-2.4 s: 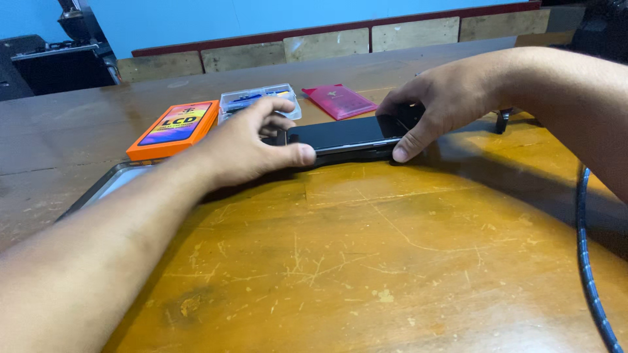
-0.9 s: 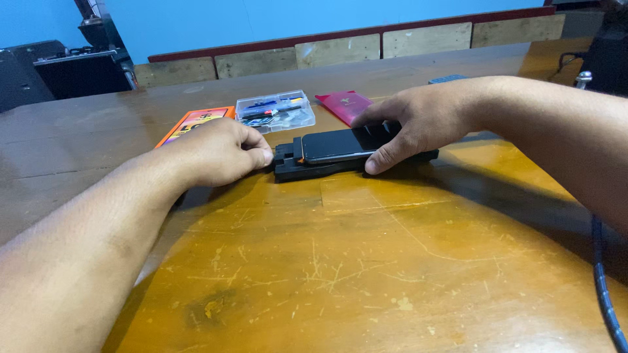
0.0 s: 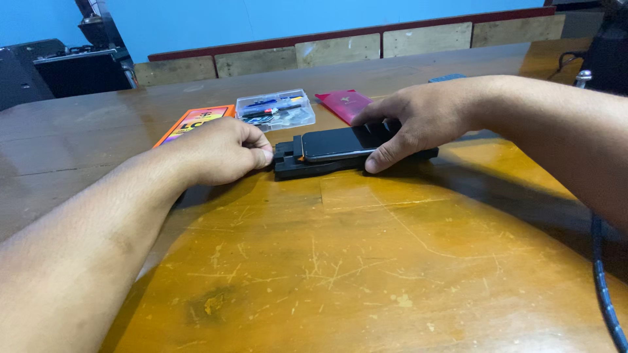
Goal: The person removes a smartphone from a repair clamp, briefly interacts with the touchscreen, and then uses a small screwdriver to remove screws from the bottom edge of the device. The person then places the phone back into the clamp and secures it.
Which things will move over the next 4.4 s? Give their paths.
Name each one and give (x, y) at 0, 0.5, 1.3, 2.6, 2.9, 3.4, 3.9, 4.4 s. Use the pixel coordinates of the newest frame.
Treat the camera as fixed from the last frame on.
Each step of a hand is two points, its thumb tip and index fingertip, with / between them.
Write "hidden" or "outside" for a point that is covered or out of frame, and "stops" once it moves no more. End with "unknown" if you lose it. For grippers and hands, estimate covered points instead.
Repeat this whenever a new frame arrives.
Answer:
black smartphone: (353, 142) (363, 140) (373, 135) (369, 141) stops
black repair clamp with suction cup: (351, 162) (363, 158) (380, 151) (359, 142) stops
left hand: (270, 159)/(267, 161) (334, 159)/(323, 119) (363, 161)/(336, 118) (307, 145)/(304, 134) (286, 137)/(292, 125) (288, 138)/(289, 131) stops
right hand: (365, 174)/(363, 118) (436, 110)/(465, 121) (413, 60)/(429, 42) (372, 122)/(357, 111) (391, 120)/(383, 111) (395, 124)/(385, 109) (409, 158)/(395, 91) (402, 160)/(393, 98)

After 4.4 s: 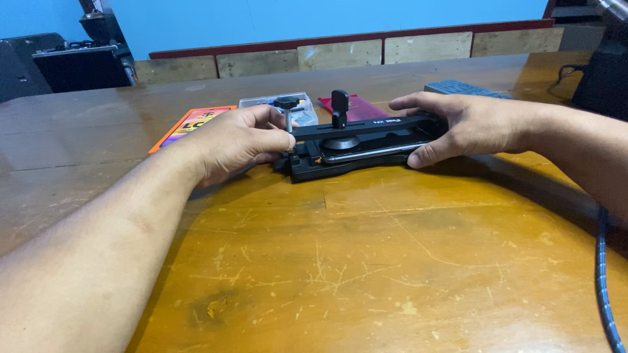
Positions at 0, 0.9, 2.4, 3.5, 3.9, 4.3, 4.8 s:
black smartphone: (373, 145) (380, 137) stops
black repair clamp with suction cup: (363, 147) (370, 139) (372, 139) (362, 143) (350, 148) (364, 138) (372, 136)
left hand: (293, 144)/(295, 132) (324, 134)/(320, 131) (327, 134)/(323, 130) (337, 142)/(326, 123) (336, 137)/(322, 118) (334, 133)/(321, 117) (336, 132)/(323, 117)
right hand: (405, 165)/(397, 104) (415, 129)/(407, 97) (348, 107)/(350, 96) (365, 144)/(325, 116) (365, 145)/(330, 115) (365, 124)/(330, 85) (355, 96)/(353, 89)

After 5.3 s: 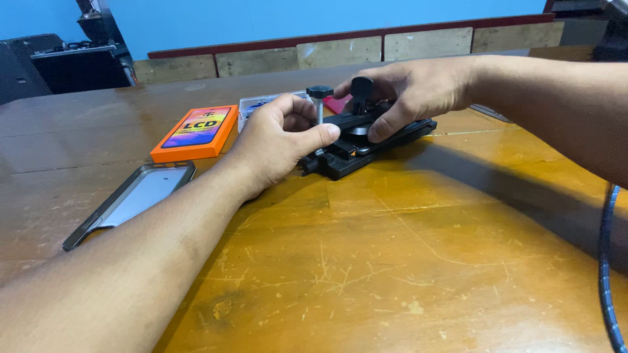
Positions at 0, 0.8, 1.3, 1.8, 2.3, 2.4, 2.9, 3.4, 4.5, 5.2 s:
left hand: (335, 131)/(322, 117) (332, 139)/(316, 129) stops
right hand: (368, 142)/(335, 93) (369, 121)/(345, 106) (364, 58)/(357, 86) (373, 70)/(380, 89) (357, 85)/(369, 82) (355, 88)/(373, 85) (357, 79)/(365, 81) (358, 82)/(364, 80) (366, 89)/(369, 84) (386, 95)/(395, 95)

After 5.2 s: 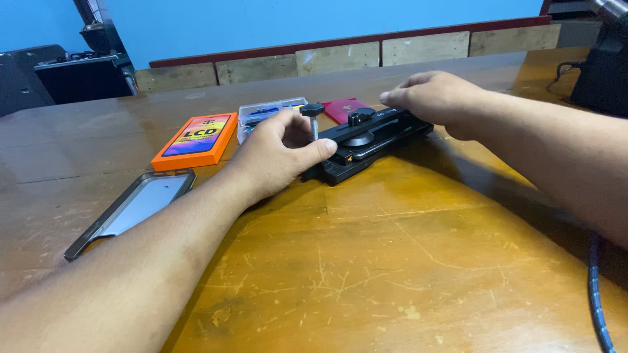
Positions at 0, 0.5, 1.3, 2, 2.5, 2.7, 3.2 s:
left hand: (332, 148)/(315, 139) (331, 143)/(317, 145) (312, 138)/(303, 140) (312, 139)/(303, 134) stops
right hand: (383, 100)/(392, 100) (401, 101)/(400, 100) (403, 102)/(404, 112) (404, 101)/(404, 118) (402, 101)/(403, 117) (400, 102)/(408, 111) (322, 73)/(317, 82)

